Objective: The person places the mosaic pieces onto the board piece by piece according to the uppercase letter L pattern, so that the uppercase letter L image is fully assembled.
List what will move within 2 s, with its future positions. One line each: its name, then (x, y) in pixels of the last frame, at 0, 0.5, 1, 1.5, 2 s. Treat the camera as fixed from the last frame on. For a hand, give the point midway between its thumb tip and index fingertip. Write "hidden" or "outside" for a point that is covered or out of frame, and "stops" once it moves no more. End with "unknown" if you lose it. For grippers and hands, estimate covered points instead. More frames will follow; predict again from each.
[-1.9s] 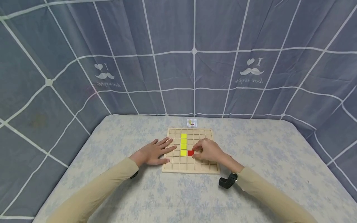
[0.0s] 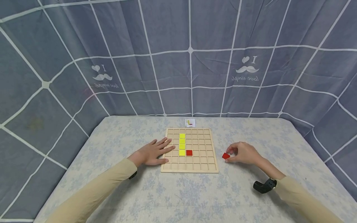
red square mosaic tile: (226, 156) (226, 156) (222, 152) (211, 150) (201, 151)
right hand: (225, 159) (228, 158) (224, 155) (211, 151) (201, 152)

